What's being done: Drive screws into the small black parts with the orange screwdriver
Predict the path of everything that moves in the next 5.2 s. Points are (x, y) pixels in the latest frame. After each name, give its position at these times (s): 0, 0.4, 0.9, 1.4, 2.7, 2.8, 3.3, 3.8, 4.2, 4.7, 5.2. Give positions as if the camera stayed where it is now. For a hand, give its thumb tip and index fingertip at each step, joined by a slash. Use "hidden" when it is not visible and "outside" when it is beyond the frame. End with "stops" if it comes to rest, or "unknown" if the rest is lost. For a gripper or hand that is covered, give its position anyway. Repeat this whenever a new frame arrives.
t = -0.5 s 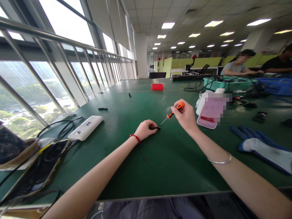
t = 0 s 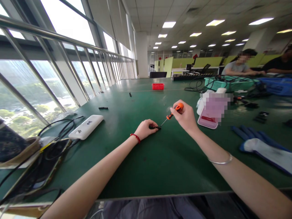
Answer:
right hand: (170, 108)/(174, 111) (172, 108)/(175, 104) (173, 108)/(175, 109) (172, 109)/(174, 107) (170, 108)/(174, 110) (170, 108)/(174, 111) (171, 109)/(171, 109) (171, 110)/(171, 107) (170, 110)/(171, 108) (169, 111)/(170, 110) (168, 113)/(171, 106)

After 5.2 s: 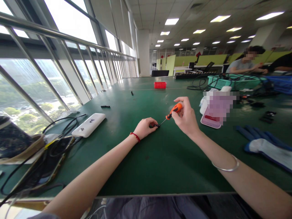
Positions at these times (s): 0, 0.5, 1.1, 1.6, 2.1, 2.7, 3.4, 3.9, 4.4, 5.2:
orange and black screwdriver: (172, 114) (173, 116) (171, 114) (173, 115) (173, 117) (169, 114) (173, 119) (171, 120) (171, 115) (168, 118)
right hand: (171, 112)/(174, 104) (170, 112)/(172, 107) (170, 112)/(172, 105) (169, 112)/(170, 105) (168, 113)/(167, 108) (168, 115)/(170, 106) (169, 113)/(171, 118) (167, 116)/(171, 121) (167, 114)/(172, 103) (166, 118)/(168, 109)

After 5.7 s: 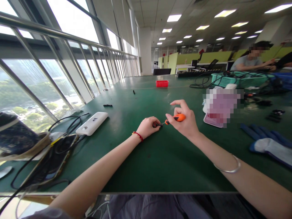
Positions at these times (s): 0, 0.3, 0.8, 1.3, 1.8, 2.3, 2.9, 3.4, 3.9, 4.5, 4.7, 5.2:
orange and black screwdriver: (172, 120) (169, 114) (172, 113) (173, 118) (171, 117) (169, 113) (171, 121) (171, 119) (169, 115) (171, 121) (168, 116) (165, 116)
right hand: (168, 115)/(170, 109) (168, 116)/(170, 105) (168, 114)/(173, 103) (168, 114)/(170, 108) (168, 116)/(169, 105) (167, 118)/(170, 103) (165, 118)/(166, 114) (166, 117)/(167, 110) (166, 118)/(169, 105) (165, 117)/(167, 109) (166, 118)/(167, 106) (165, 120)/(167, 104)

